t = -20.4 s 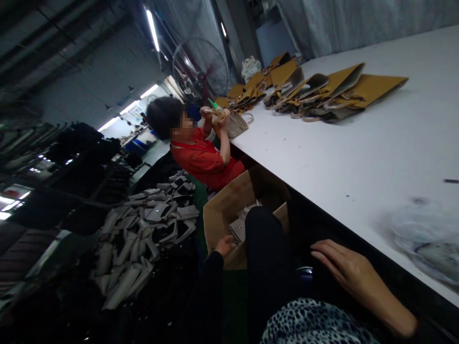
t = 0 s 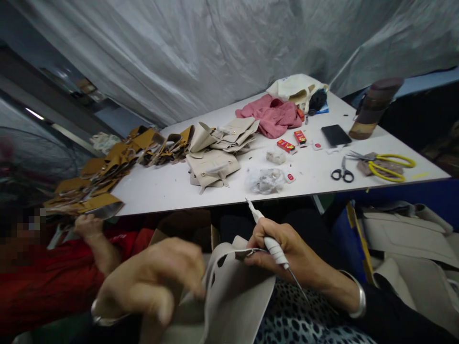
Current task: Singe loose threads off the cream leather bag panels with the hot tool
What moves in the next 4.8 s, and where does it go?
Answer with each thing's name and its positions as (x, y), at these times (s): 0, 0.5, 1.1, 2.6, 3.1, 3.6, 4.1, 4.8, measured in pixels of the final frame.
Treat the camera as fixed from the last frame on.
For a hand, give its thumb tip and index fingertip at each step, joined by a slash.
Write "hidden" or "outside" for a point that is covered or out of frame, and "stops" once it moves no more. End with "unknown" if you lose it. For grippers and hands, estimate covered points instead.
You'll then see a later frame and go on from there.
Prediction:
cream leather bag: (229, 298) (232, 267) (242, 226) (256, 224) (258, 229) (262, 230) (262, 222) (252, 221)
white-handled pointed tool: (274, 248) (269, 227) (261, 200) (279, 177) (291, 176) (294, 186) (297, 190) (282, 171)
left hand: (188, 290)/(210, 270) (253, 246)/(261, 228) (252, 209)/(254, 210) (265, 201)/(265, 203) (269, 204)/(270, 205) (273, 204)/(274, 206) (269, 203)/(269, 207) (256, 198)/(256, 202)
right hand: (247, 258)/(262, 251) (252, 225)/(261, 229) (251, 198)/(254, 200) (267, 178)/(268, 177) (278, 180)/(275, 186) (279, 190)/(278, 195) (280, 193)/(276, 196) (269, 172)/(269, 174)

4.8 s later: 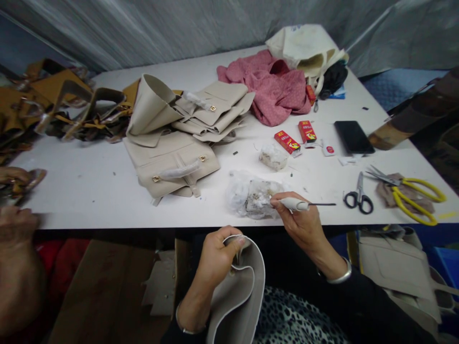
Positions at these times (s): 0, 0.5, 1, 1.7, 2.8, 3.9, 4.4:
cream leather bag: (237, 291) (231, 306) (234, 311) (237, 312) outside (184, 334) outside
white-handled pointed tool: (294, 204) (292, 216) (290, 225) (288, 227) outside (286, 331) (203, 299)
left hand: (245, 239)/(244, 244) (245, 247)/(244, 250) (249, 252)/(248, 253) (253, 249)/(250, 252) (233, 272)/(230, 275) outside outside
right hand: (272, 203)/(271, 203) (272, 211)/(269, 212) (267, 232)/(263, 241) (265, 233)/(261, 240) (313, 308)/(297, 301) (257, 322)/(252, 305) (188, 311)/(199, 285)

